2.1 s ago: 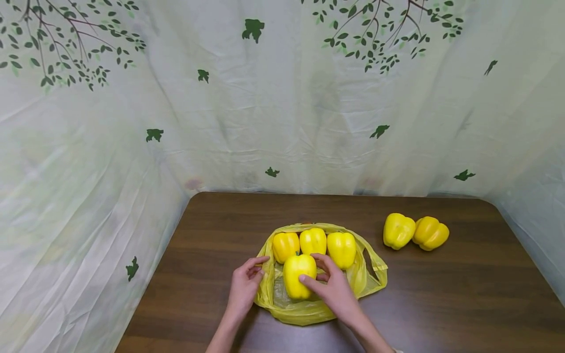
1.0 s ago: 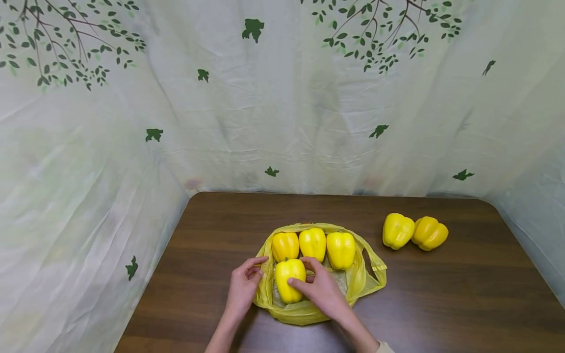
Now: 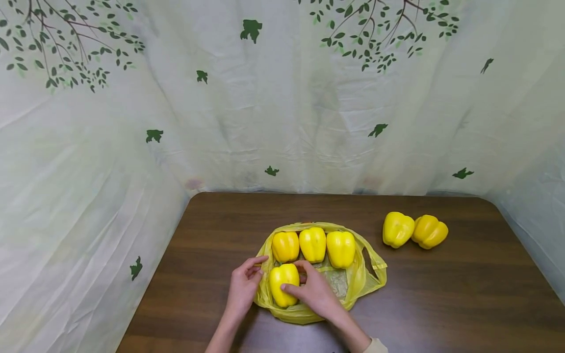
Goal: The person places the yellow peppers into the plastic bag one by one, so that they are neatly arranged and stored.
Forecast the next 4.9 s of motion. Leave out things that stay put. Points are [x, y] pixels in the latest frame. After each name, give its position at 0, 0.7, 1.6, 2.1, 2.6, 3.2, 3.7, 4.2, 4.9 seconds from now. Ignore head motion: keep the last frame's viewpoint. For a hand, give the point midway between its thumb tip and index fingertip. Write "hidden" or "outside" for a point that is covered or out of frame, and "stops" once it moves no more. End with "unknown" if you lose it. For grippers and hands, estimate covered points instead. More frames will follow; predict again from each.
right hand: [279, 274] [283, 272] [300, 270] [315, 268] [329, 264] [350, 263] [365, 259] [380, 256] [402, 252]

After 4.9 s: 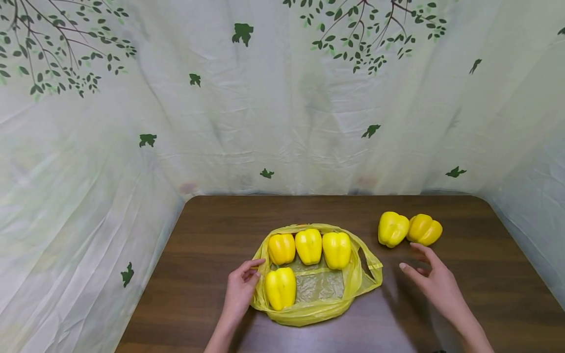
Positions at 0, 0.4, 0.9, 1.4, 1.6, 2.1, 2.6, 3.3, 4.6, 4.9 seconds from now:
orange-yellow bell pepper: [425, 230] [425, 230] [425, 230] [425, 230] [425, 230] [425, 230] [424, 231] [423, 232] [431, 247] [430, 251]
right hand: [397, 252] [409, 246] [423, 239] [428, 228] [426, 224] [420, 221] [416, 224] [414, 224] [427, 238] [426, 241]

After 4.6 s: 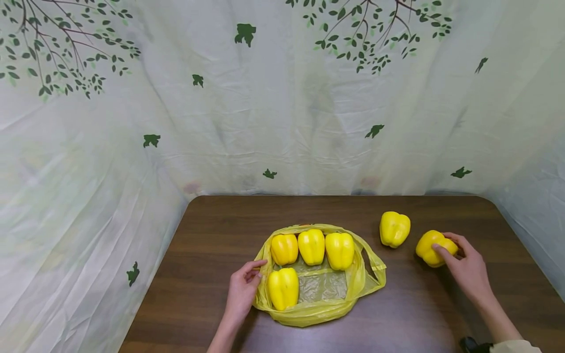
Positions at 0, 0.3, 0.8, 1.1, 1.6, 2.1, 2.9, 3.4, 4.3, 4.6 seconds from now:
orange-yellow bell pepper: [435, 248] [434, 252] [425, 258] [416, 261] [405, 263] [395, 263] [377, 265] [365, 265] [350, 271] [342, 275]
right hand: [431, 239] [430, 243] [421, 247] [411, 249] [399, 252] [390, 254] [374, 255] [362, 254] [344, 262] [335, 266]

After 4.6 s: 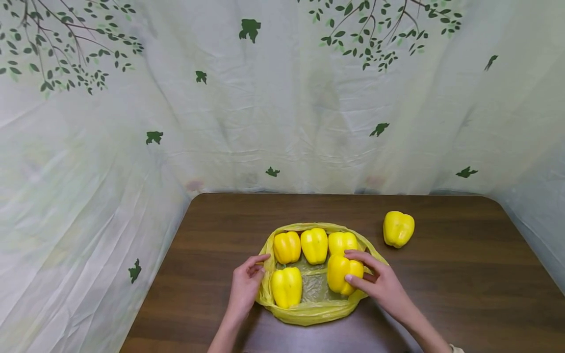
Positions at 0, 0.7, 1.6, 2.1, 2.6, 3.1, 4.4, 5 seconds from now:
orange-yellow bell pepper: [345, 275] [334, 278] [319, 284] stops
right hand: [338, 266] [324, 271] [309, 278] [308, 274] [306, 274] [306, 272] [310, 275] [323, 273]

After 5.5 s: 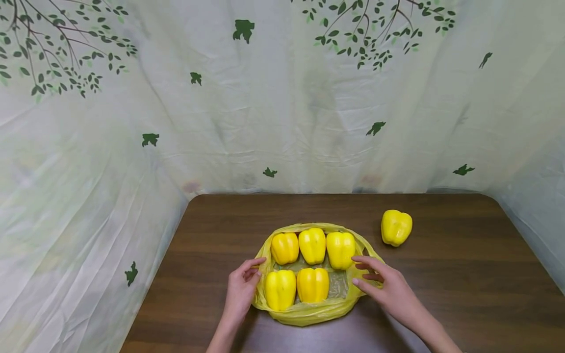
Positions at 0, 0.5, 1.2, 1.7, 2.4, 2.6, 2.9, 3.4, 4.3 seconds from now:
right hand: [344, 269] [365, 265] [387, 253] [402, 237] [404, 219] [402, 218] [400, 217] [396, 218] [391, 221]

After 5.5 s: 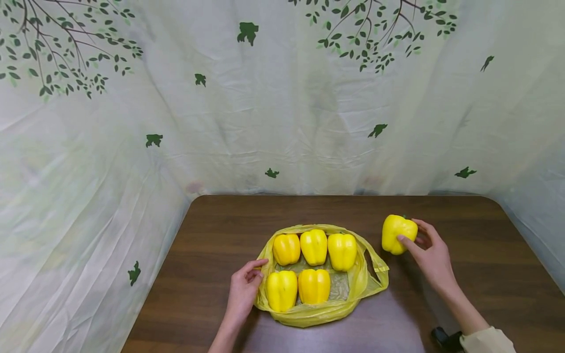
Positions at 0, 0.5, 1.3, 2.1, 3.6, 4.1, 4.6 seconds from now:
yellow bell pepper: [399, 234] [395, 241] [383, 253] [371, 263] [349, 278] [346, 284] [344, 285]
right hand: [399, 228] [396, 237] [383, 248] [371, 256] [346, 271] [341, 280] [338, 278]

